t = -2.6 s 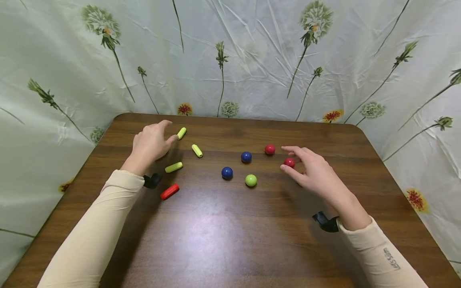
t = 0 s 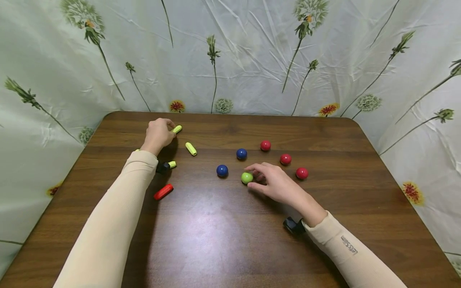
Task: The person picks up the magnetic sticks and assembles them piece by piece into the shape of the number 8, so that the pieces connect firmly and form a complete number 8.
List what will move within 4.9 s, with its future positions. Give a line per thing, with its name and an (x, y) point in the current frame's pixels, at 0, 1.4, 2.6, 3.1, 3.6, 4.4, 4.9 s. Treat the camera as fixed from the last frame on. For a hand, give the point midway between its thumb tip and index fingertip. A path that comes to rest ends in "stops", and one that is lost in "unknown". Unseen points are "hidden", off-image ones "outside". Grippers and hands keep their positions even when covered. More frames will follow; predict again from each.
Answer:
yellow-green magnetic stick: (176, 130) (218, 137) (228, 138) stops
green magnetic ball: (246, 178) (248, 183) (250, 179) (250, 179) (250, 179) (247, 167) (243, 152)
left hand: (171, 130) (214, 136) (223, 138) (223, 138) (222, 138) (216, 139) (211, 139)
right hand: (245, 179) (245, 185) (248, 181) (248, 181) (247, 181) (246, 168) (241, 154)

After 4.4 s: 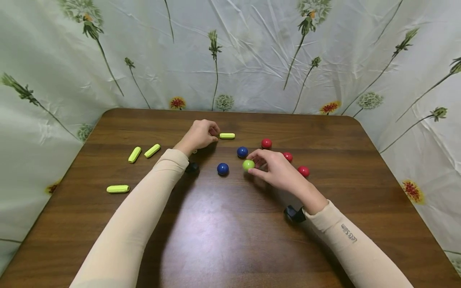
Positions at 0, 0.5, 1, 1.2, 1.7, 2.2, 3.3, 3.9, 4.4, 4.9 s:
green magnetic ball: (248, 166) (243, 151) (239, 146) (237, 142) (226, 132) (213, 127) (213, 131) (213, 132) (214, 133) (215, 140)
left hand: (216, 136) (211, 137) (197, 139) (192, 141) (187, 145) (185, 146) (185, 146) (186, 146) (186, 146) (187, 155)
right hand: (247, 167) (241, 152) (237, 146) (234, 143) (223, 132) (211, 127) (211, 131) (210, 131) (211, 131) (211, 138)

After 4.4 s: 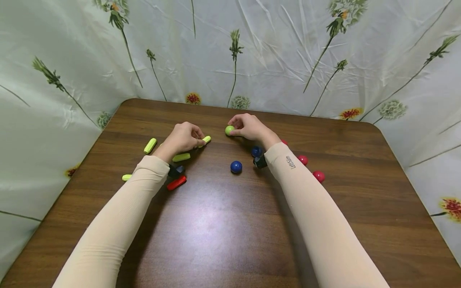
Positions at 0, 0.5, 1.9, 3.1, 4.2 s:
yellow-green magnetic stick: (205, 142) (204, 150) (205, 150) (213, 151) (220, 151)
left hand: (201, 142) (201, 151) (202, 151) (210, 154) (217, 154)
right hand: (227, 129) (227, 136) (246, 138) stops

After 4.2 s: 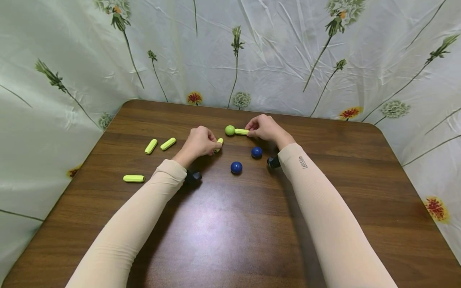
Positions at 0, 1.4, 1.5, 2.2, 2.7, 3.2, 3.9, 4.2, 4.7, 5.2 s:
yellow-green magnetic stick: (219, 144) (227, 143) stops
left hand: (216, 146) (226, 145) (226, 145) (227, 144) (228, 145) (228, 145) (227, 145) (227, 145) (225, 143) (222, 144)

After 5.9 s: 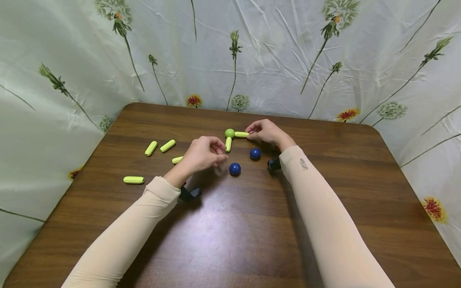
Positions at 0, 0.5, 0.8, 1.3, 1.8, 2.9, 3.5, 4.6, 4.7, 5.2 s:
blue magnetic ball: (235, 169) (235, 169) (235, 169) (235, 169) (235, 169) (236, 169) (228, 161) (220, 154) stops
left hand: (224, 155) (230, 161) (232, 163) (235, 165) (235, 167) (234, 170) (228, 162) (220, 154) stops

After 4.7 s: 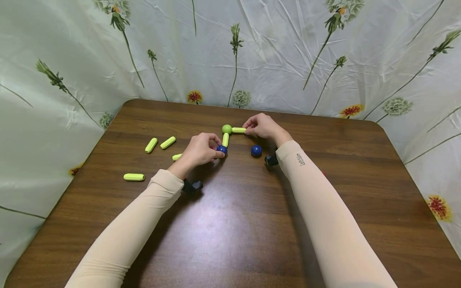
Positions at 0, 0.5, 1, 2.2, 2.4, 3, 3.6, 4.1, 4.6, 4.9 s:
left hand: (221, 151) (220, 152) (220, 151) (221, 150) (221, 150) (220, 151) (221, 150) (221, 140) stops

